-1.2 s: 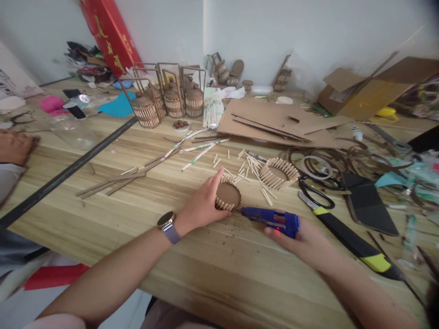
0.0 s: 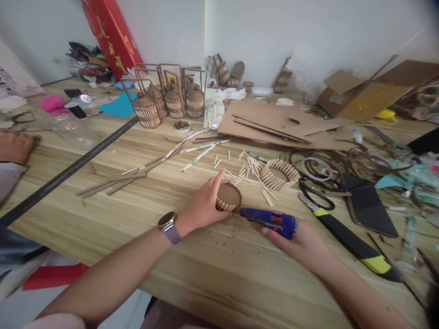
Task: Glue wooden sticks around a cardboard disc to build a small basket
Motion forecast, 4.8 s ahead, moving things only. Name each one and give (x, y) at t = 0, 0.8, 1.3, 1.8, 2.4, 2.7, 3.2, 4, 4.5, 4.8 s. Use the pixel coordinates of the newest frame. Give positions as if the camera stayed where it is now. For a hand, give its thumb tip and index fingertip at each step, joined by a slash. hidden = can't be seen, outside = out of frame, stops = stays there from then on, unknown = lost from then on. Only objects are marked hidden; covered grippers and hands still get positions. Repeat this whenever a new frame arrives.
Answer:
blue hot glue gun: (273, 221) (274, 240) (264, 242) stops
short wooden stick: (268, 196) (268, 196) (268, 196) (263, 192) (259, 192) (244, 206) (238, 209) stops
right hand: (261, 227)/(256, 222) (271, 251)/(274, 252) (266, 219)/(270, 230) (267, 196)/(263, 196) (263, 196)/(256, 196) (244, 205)/(240, 199) (239, 209)/(236, 210) stops

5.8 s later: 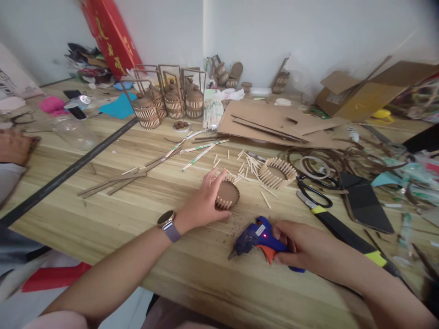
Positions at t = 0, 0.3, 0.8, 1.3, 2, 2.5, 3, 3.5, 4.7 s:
blue hot glue gun: (263, 237) (266, 231) (286, 215) (272, 223) (269, 223) (269, 223) (268, 223) (282, 218) (262, 238)
left hand: (228, 214)/(228, 170) (227, 211)/(227, 167) (227, 211)/(226, 165) (228, 210)/(226, 166) (228, 210)/(226, 167) (228, 210)/(227, 167) (228, 210)/(226, 166) (229, 210)/(222, 164) (228, 212)/(224, 167)
right hand: (279, 255)/(279, 247) (280, 243)/(284, 243) (274, 231)/(269, 224) (261, 229)/(262, 237) (259, 228)/(262, 235) (258, 228)/(262, 236) (258, 228)/(263, 237) (269, 227)/(270, 231) (269, 200)/(263, 197)

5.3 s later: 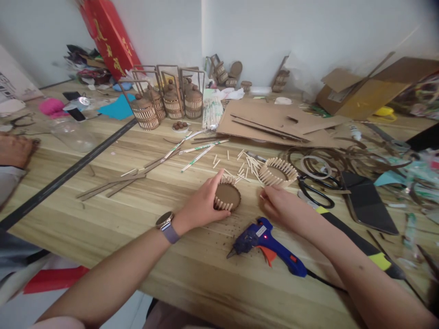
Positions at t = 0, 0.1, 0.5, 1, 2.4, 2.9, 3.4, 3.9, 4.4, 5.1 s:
blue hot glue gun: (263, 239) (263, 239) (263, 239) (263, 239) (263, 239) (263, 239) (276, 220) (286, 213) (279, 220) (273, 222)
short wooden stick: (261, 196) (261, 196) (239, 209) (236, 209) (234, 210) hidden hidden hidden hidden hidden
right hand: (266, 200)/(263, 203) (265, 198)/(264, 202) (243, 208)/(239, 212) (239, 209)/(236, 213) (240, 207)/(233, 199) (281, 256)/(285, 249) (284, 240)/(284, 238) (277, 228)/(273, 228) (265, 226)/(260, 224) (261, 228)/(258, 225)

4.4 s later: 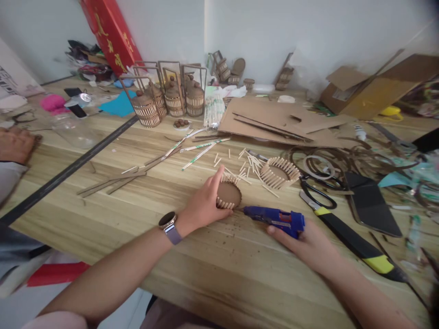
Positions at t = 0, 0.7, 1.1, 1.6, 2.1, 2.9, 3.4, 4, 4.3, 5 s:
blue hot glue gun: (280, 220) (274, 222) (274, 222) (274, 222) (275, 222) (270, 235) stops
short wooden stick: hidden hidden hidden hidden hidden hidden (264, 192) (259, 193) (239, 206) (235, 207)
right hand: (266, 226)/(260, 224) (262, 227)/(259, 224) (261, 227)/(260, 225) (262, 227)/(260, 226) (264, 224)/(262, 223) (273, 224)/(270, 224) (272, 195)/(265, 192) (259, 197)/(259, 202) (242, 207)/(239, 210) (239, 208)/(236, 212)

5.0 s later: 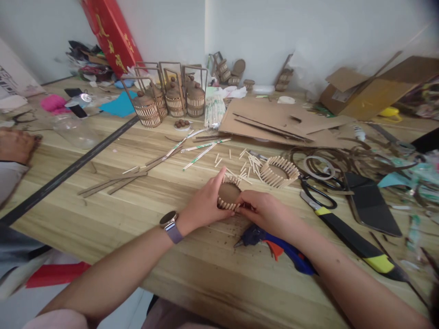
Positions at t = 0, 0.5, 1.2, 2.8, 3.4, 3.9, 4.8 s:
blue hot glue gun: (270, 238) (270, 238) (270, 238) (282, 218) (285, 209) (280, 221) (273, 222)
right hand: (240, 208)/(237, 213) (239, 206)/(239, 211) (239, 206)/(239, 211) (287, 234)/(290, 230) (272, 226)/(268, 226) (266, 229)/(261, 226) (262, 229)/(261, 229)

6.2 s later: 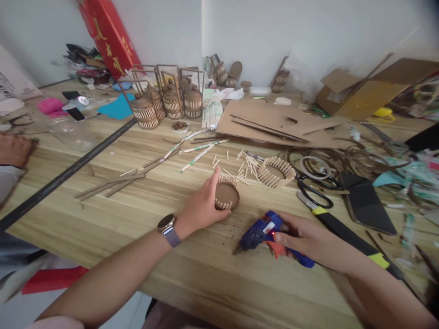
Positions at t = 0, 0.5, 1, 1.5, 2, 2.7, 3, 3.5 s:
blue hot glue gun: (269, 230) (251, 235) stops
short wooden stick: (244, 182) (245, 180) (252, 184) (233, 207) (232, 207) stops
right hand: (268, 234)/(267, 236) (250, 183)/(248, 183) (253, 188)/(248, 187) (238, 206)/(236, 207) (237, 207)/(233, 207) (236, 206)/(235, 208) stops

